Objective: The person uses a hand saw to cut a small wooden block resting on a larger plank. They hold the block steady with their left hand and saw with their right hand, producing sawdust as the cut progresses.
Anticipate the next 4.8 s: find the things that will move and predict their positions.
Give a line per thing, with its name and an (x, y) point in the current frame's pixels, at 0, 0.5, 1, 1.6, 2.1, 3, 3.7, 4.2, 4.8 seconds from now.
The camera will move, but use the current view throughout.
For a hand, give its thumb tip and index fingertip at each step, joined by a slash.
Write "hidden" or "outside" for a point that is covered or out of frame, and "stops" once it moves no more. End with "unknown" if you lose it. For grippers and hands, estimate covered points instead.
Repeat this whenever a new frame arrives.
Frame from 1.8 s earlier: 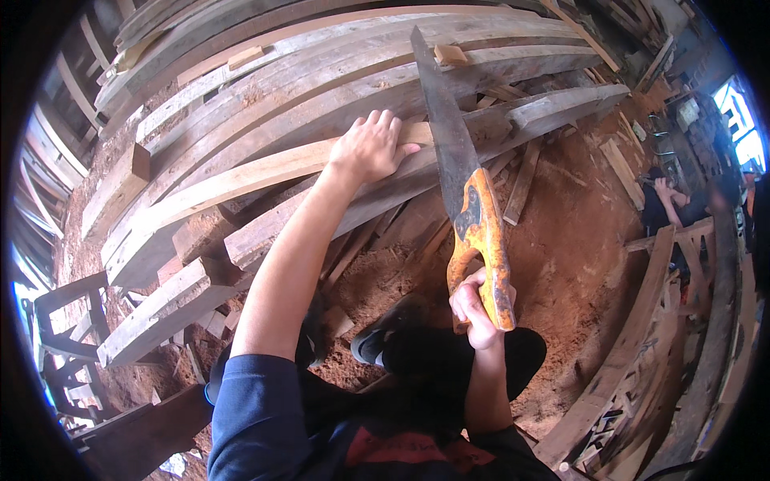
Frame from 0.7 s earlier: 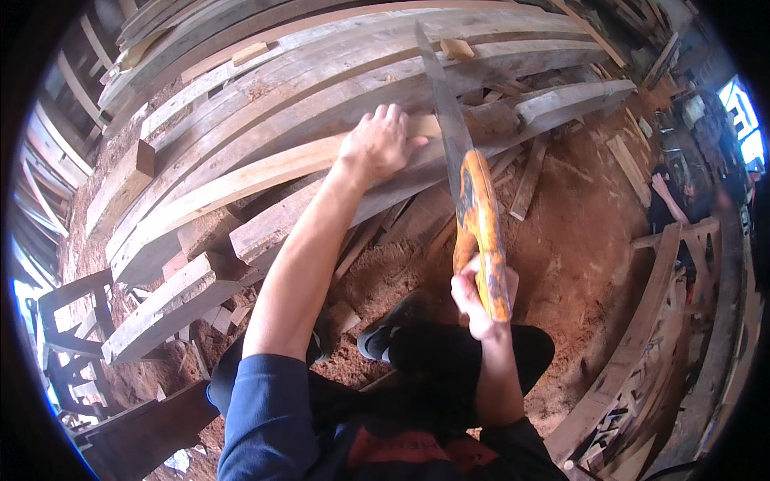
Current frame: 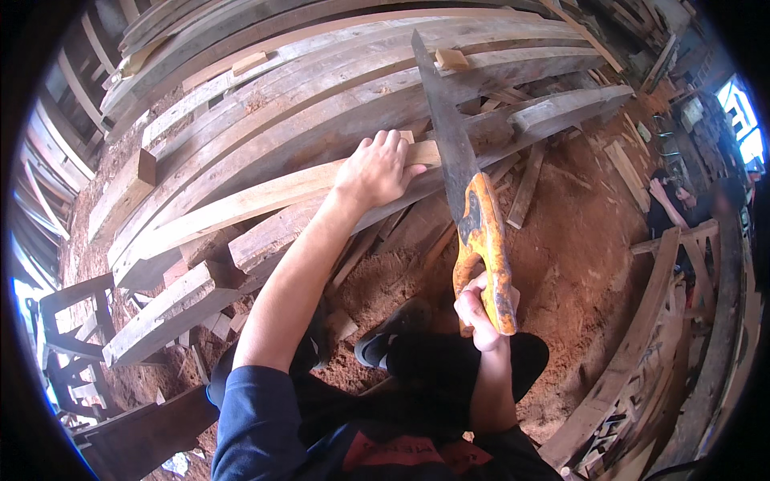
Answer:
hand saw with orange handle: (466, 189) (458, 149) (453, 137) (457, 168) (466, 190) (463, 185) (468, 189) (469, 198) (465, 165)
right hand: (457, 286)/(466, 291) (449, 260)/(460, 265) (446, 233)/(455, 241) (457, 272)/(466, 279) (456, 286)/(468, 298) (466, 282)/(477, 289) (469, 290)/(480, 292) (463, 303)/(476, 309) (455, 280)/(470, 287)

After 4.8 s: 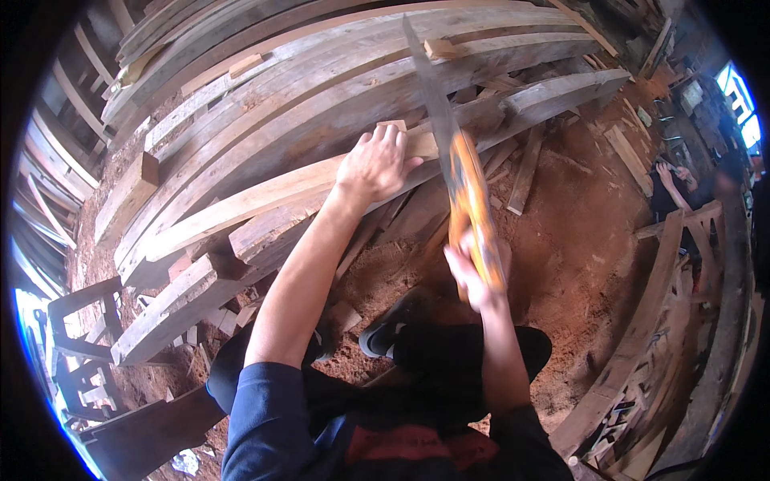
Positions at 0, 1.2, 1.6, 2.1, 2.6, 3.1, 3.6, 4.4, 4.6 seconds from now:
hand saw with orange handle: (454, 148) (453, 179) (462, 217) (462, 204) (454, 162) (452, 168) (458, 220) (459, 217) (457, 182)
left hand: (417, 156)/(393, 135) (401, 145)/(379, 134) (411, 166)/(387, 144) (421, 166)/(386, 144) (419, 167)/(387, 146) (421, 169)/(388, 147) (419, 169)/(388, 144) (426, 171)/(395, 149) (426, 170)/(396, 148)
right hand: (449, 261)/(465, 269) (458, 291)/(475, 302) (450, 328)/(464, 330) (447, 316)/(462, 320) (436, 275)/(453, 286) (429, 281)/(446, 288) (429, 320)/(447, 325) (437, 317)/(453, 320) (432, 293)/(449, 301)

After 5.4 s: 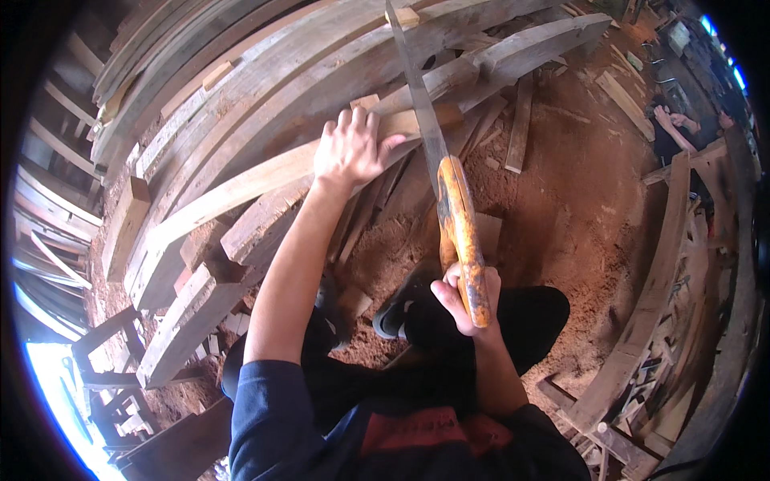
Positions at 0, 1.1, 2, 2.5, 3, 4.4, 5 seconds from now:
hand saw with orange handle: (442, 166) (431, 112) (527, 161) (543, 178) (529, 181) (519, 188) (480, 171)
long curved pale wooden beam: (283, 170) (287, 173) (301, 170) (291, 156) (295, 165) (286, 154) (283, 159)
left hand: (403, 142)/(370, 125) (406, 146)/(376, 133) (404, 157)/(388, 128) (393, 121)/(376, 110) (399, 139)/(386, 115) (377, 121)/(358, 103) (392, 121)/(367, 106)
right hand: (433, 287)/(450, 290) (427, 229)/(449, 233) (512, 276)/(526, 276) (520, 296)/(536, 293) (507, 300)/(525, 297) (497, 306)/(518, 300) (476, 309)/(499, 298)

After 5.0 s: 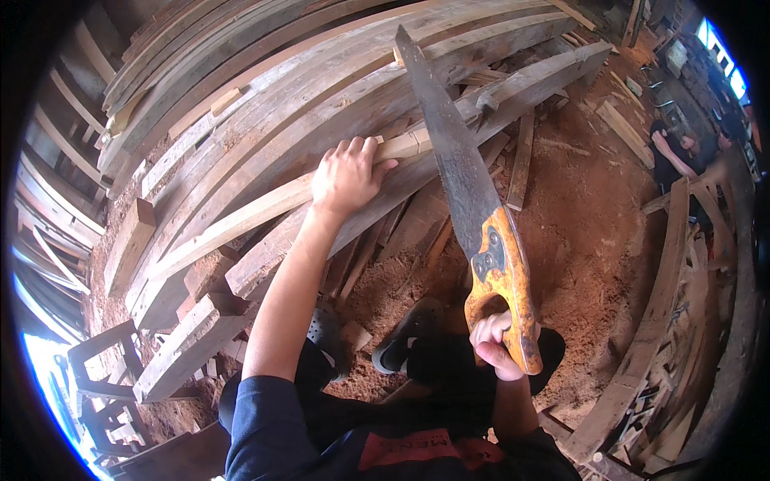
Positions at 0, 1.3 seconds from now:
hand saw with orange handle: (480, 216) (494, 227)
left hand: (395, 162)/(371, 146) (389, 182)/(370, 151)

